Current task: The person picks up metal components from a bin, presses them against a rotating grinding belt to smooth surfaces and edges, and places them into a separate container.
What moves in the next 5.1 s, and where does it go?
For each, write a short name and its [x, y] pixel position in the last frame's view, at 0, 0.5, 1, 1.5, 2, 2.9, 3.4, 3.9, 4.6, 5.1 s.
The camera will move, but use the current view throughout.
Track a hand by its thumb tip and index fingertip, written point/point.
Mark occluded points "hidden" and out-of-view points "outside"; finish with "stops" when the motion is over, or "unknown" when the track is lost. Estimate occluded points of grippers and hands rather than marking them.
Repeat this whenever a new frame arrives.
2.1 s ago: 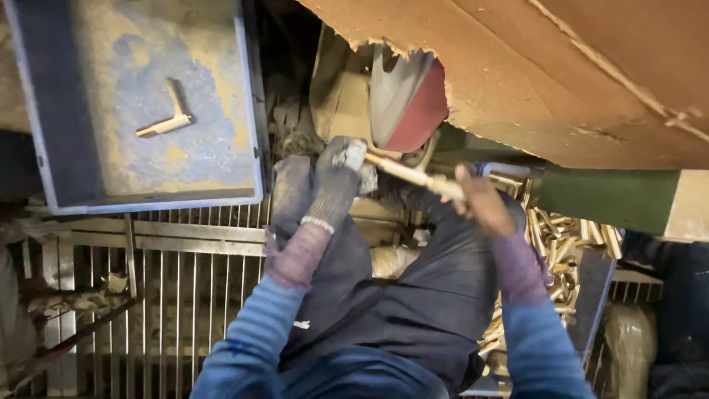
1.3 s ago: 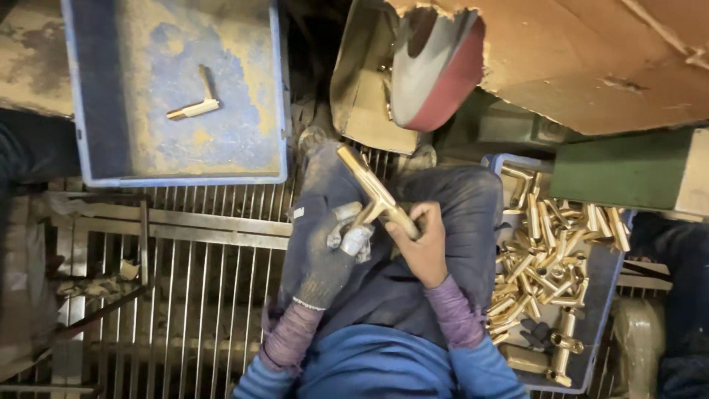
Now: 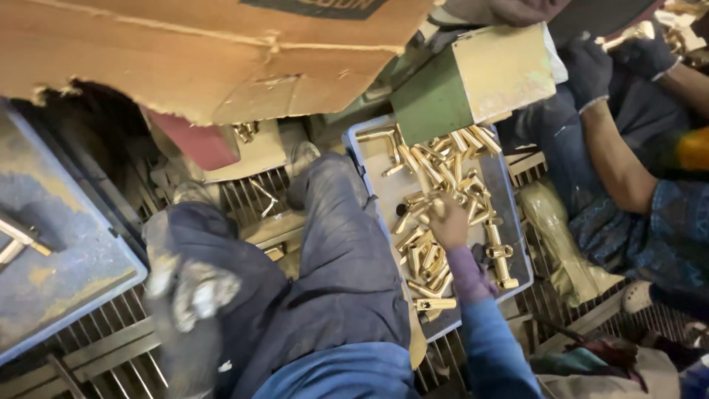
brass lever handle: hidden [247, 268] [219, 267] [232, 265] [247, 261] [258, 193] [251, 169] stops
cylindrical brass holder tool: [436, 207] [316, 264] [293, 271] [294, 283] [298, 304] [304, 203] [280, 175] [271, 170] stops
left hand: [217, 281]/[187, 259] [226, 253]/[234, 236] [217, 261]/[200, 238] [232, 262]/[215, 232] [247, 253]/[232, 228] [215, 192]/[222, 180] [226, 172]/[230, 166] [227, 171]/[230, 163] stops
right hand: [426, 208]/[432, 193] [298, 265]/[296, 255] [287, 269]/[279, 263] [286, 268]/[280, 273] [294, 273]/[291, 309] [314, 211]/[302, 191] [292, 180]/[283, 166] [279, 175]/[272, 158] [276, 177]/[271, 159] [273, 175]/[271, 156]

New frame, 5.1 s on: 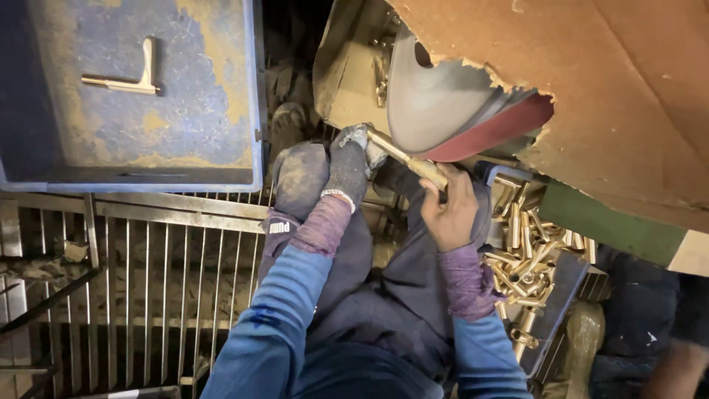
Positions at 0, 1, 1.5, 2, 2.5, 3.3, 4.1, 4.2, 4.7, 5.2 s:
brass lever handle: [392, 150] [386, 152] [390, 152] [384, 146] [401, 197] [393, 148] [401, 157] [389, 151] [385, 153] [382, 150]
cylindrical brass holder tool: [429, 173] [422, 172] [427, 170] [423, 167] [449, 238] [430, 169] [441, 180] [428, 170] [425, 170] [422, 167]
left hand: [363, 130]/[371, 128] [356, 128]/[357, 128] [358, 131]/[362, 130] [351, 121]/[355, 120] [360, 176]/[366, 154] [360, 126]/[365, 120] [366, 137]/[372, 126] [361, 132]/[365, 126] [361, 128]/[364, 125] [357, 122]/[361, 121]
right hand: [429, 181]/[443, 165] [420, 179]/[436, 169] [425, 176]/[439, 168] [422, 174]/[435, 167] [460, 248]/[466, 243] [440, 185]/[444, 163] [444, 191]/[456, 174] [433, 182]/[446, 166] [426, 179]/[442, 165] [419, 177]/[438, 167]

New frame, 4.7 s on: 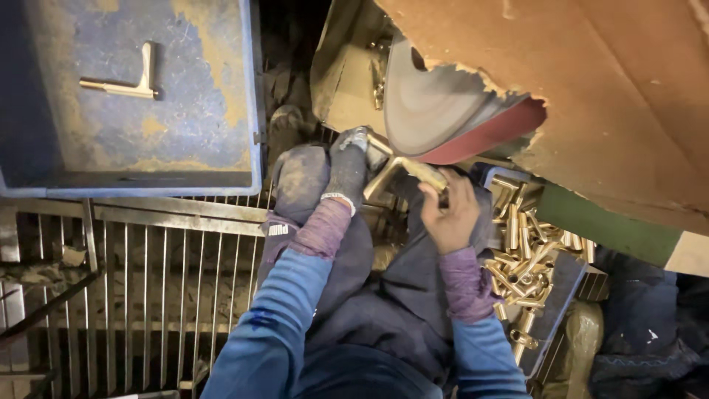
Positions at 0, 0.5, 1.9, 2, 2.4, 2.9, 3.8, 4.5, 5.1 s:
brass lever handle: [387, 158] [384, 156] [483, 228] [482, 213] [461, 174] [489, 298] [423, 242] [354, 233] [250, 220]
cylindrical brass holder tool: [427, 175] [423, 172] [474, 195] [475, 185] [464, 171] [432, 276] [377, 246] [500, 263] [491, 279]
left hand: [363, 133]/[366, 130] [358, 128]/[363, 126] [372, 169]/[380, 155] [374, 162]/[382, 150] [372, 143]/[375, 138] [390, 242]/[392, 203] [356, 259]/[352, 236] [335, 259]/[327, 231] [365, 261]/[361, 226]
right hand: [427, 184]/[443, 170] [420, 182]/[439, 171] [479, 205]/[489, 199] [481, 194]/[489, 190] [472, 164]/[465, 174] [450, 252]/[421, 281] [365, 251]/[381, 237] [491, 256]/[498, 251] [513, 250]/[530, 249]

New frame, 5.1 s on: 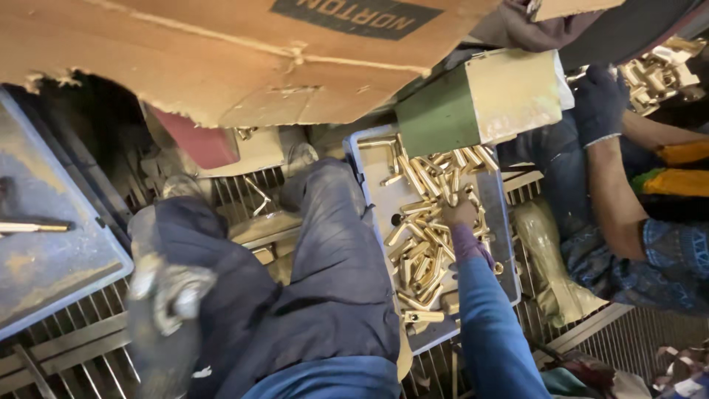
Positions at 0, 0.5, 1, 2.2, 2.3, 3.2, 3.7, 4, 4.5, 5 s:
brass lever handle: hidden [265, 266] [194, 291] [221, 286] [224, 292] [227, 223] [229, 176] [222, 173] [235, 174] [238, 174]
cylindrical brass holder tool: [375, 238] [348, 261] [252, 300] [273, 307] [279, 327] [283, 209] [273, 159] [270, 155] [288, 158] [280, 160]
left hand: [193, 287]/[157, 261] [247, 267]/[243, 242] [198, 275]/[192, 265] [230, 285]/[207, 255] [233, 289]/[218, 257] [182, 237]/[172, 215] [182, 191]/[180, 182] [178, 182]/[178, 176] [181, 178]/[184, 178] [187, 180]/[191, 178]
right hand: [438, 197]/[455, 186] [326, 268]/[327, 248] [251, 305]/[244, 296] [269, 300]/[266, 320] [273, 301]/[271, 337] [283, 218]/[275, 198] [275, 169]/[266, 153] [270, 164]/[266, 147] [277, 154]/[284, 164] [284, 164]/[282, 159]

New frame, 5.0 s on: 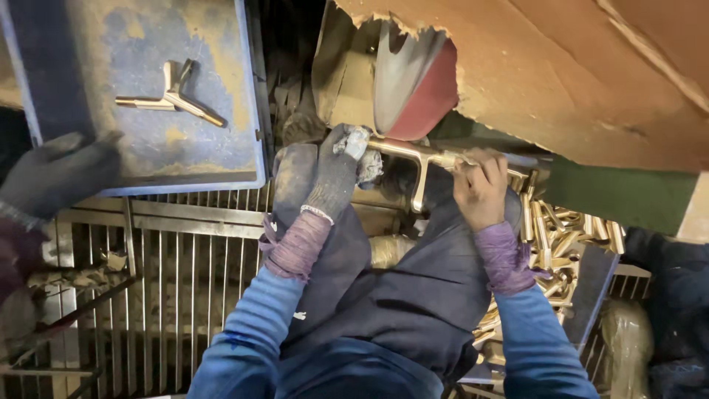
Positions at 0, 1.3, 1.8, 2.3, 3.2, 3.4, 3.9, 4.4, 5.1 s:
brass lever handle: [408, 155] [398, 153] [397, 170] [390, 155] [388, 155] [383, 153] [385, 157] [390, 161] [383, 160]
cylindrical brass holder tool: [455, 163] [449, 160] [446, 200] [423, 181] [420, 176] [415, 172] [418, 175] [424, 180] [413, 174]
right hand: [455, 168]/[460, 164] [444, 165]/[451, 157] [448, 207]/[454, 192] [433, 191]/[430, 177] [421, 184]/[427, 168] [418, 182]/[424, 164] [417, 184]/[427, 167] [416, 186]/[432, 170] [405, 179]/[426, 167]

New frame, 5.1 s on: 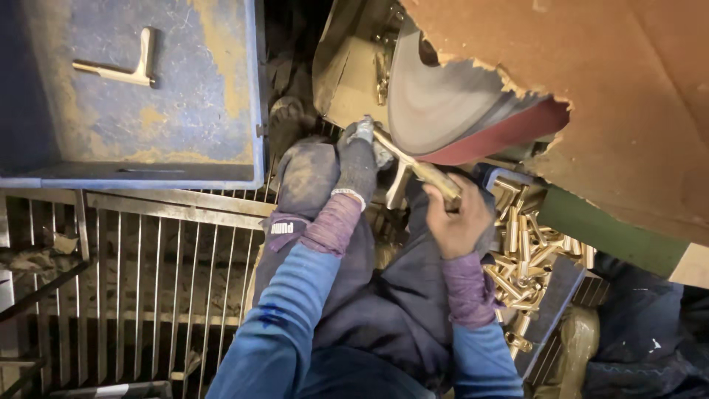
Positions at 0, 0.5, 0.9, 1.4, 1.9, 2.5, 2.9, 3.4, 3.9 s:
brass lever handle: [398, 157] [394, 156] [405, 182] [414, 186] [410, 155] [398, 151] [400, 153] [399, 147] [407, 174]
cylindrical brass holder tool: [438, 181] [436, 176] [453, 231] [457, 227] [450, 183] [438, 174] [441, 178] [442, 172] [468, 213]
left hand: [366, 127]/[368, 121] [366, 120]/[372, 124] [362, 152]/[368, 141] [374, 149]/[385, 147] [375, 118]/[385, 123] [373, 112]/[383, 117] [373, 112]/[382, 117] [371, 108]/[380, 116] [351, 144]/[351, 131]
right hand: [429, 185]/[452, 175] [430, 178]/[448, 173] [448, 238]/[466, 225] [461, 239]/[473, 230] [456, 195]/[467, 180] [440, 186]/[458, 173] [441, 189]/[460, 177] [441, 180]/[460, 170] [466, 219]/[479, 206]

